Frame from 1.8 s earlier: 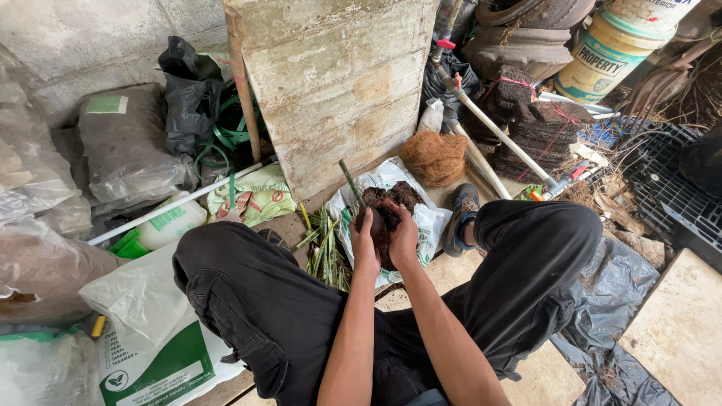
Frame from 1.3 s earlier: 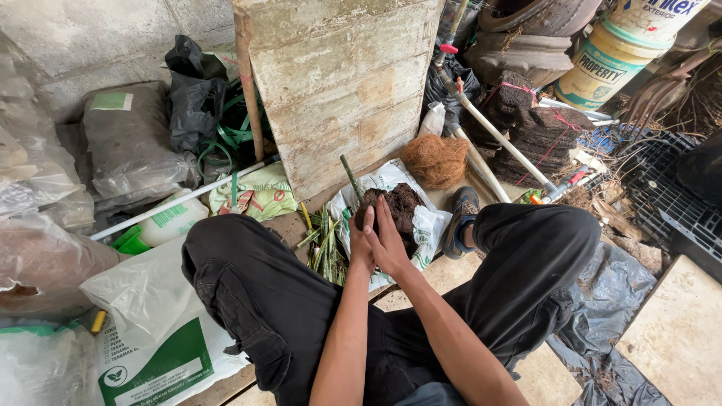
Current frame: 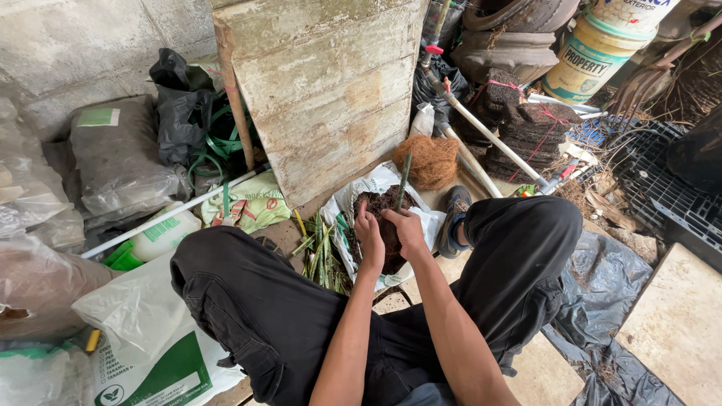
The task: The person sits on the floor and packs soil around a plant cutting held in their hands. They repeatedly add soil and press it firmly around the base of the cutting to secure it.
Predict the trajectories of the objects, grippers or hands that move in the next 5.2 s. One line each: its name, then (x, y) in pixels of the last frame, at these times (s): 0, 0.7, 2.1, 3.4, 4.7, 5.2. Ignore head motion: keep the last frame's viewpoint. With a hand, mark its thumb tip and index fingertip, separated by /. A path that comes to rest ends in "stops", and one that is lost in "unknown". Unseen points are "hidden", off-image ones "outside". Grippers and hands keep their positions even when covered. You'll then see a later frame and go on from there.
soil ball with green plant cutting: (387, 227) (377, 217) (384, 224) (376, 214) (374, 219) (374, 223)
right hand: (384, 210)/(383, 213) (389, 200)/(376, 209) (385, 208)/(381, 208) (397, 197)/(377, 197) (377, 211)/(376, 199) (377, 207)/(371, 206)

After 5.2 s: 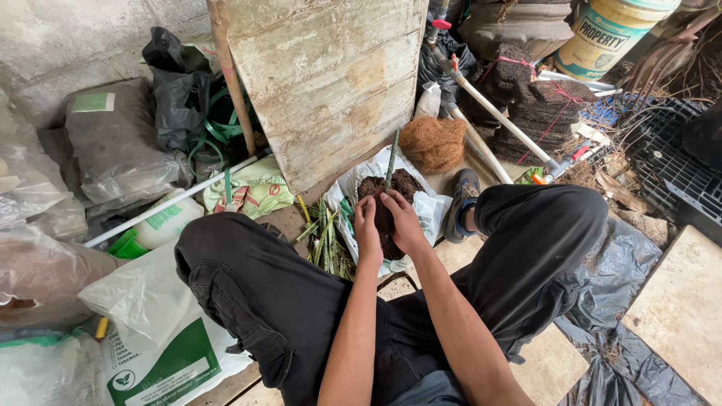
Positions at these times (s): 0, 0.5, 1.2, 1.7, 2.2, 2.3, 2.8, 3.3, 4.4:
soil ball with green plant cutting: (382, 211) (393, 216) (383, 208) (390, 205) (390, 206) (392, 208) (401, 207) (396, 198) (396, 199)
left hand: (369, 199)/(373, 195) (389, 203)/(389, 192) (396, 206)/(381, 190) (406, 211)/(386, 185) (406, 213)/(385, 188) (409, 217)/(389, 187) (411, 218)/(392, 187) (381, 202)/(378, 185) (382, 203)/(378, 186)
right hand: (385, 194)/(379, 193) (399, 194)/(395, 194) (396, 190)/(380, 196) (411, 186)/(392, 188) (408, 188)/(391, 189) (407, 189)/(393, 188) (405, 190)/(400, 190) (403, 197)/(392, 183) (397, 204)/(394, 181)

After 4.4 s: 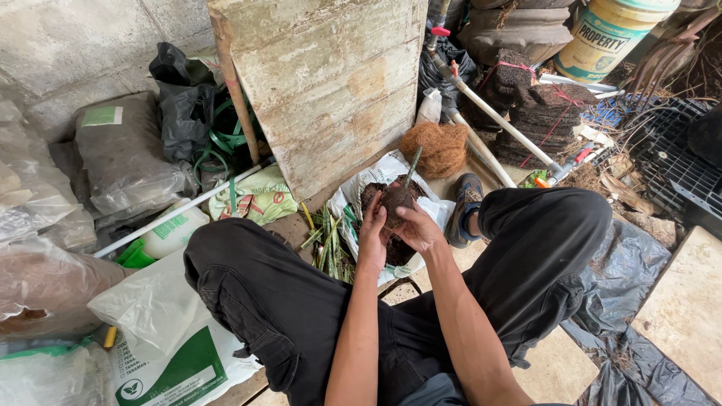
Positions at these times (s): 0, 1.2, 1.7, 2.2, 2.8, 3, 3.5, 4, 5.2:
soil ball with green plant cutting: (397, 205) (397, 215) (405, 211) (398, 211) (398, 215) (398, 219) stops
left hand: (383, 210)/(380, 193) (406, 218)/(387, 196) (417, 234)/(382, 196) (409, 228)/(387, 195) (405, 219)/(390, 199) (396, 215)/(390, 200) (415, 229)/(391, 201) (417, 237)/(391, 195) (420, 240)/(394, 202)
right hand: (399, 210)/(395, 188) (405, 196)/(395, 195) (419, 193)/(400, 194) (410, 195)/(394, 189) (398, 201)/(393, 199) (400, 200)/(395, 200) (409, 195)/(397, 194) (415, 196)/(400, 194) (409, 200)/(396, 199)

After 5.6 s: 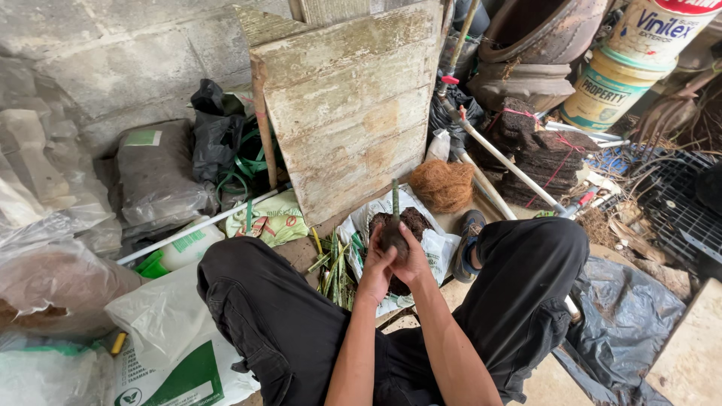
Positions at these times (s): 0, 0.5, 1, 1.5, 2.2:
left hand: (393, 250)/(382, 225) (401, 258)/(385, 227) (400, 258)/(381, 229) (408, 267)/(390, 232) (401, 257)/(386, 228)

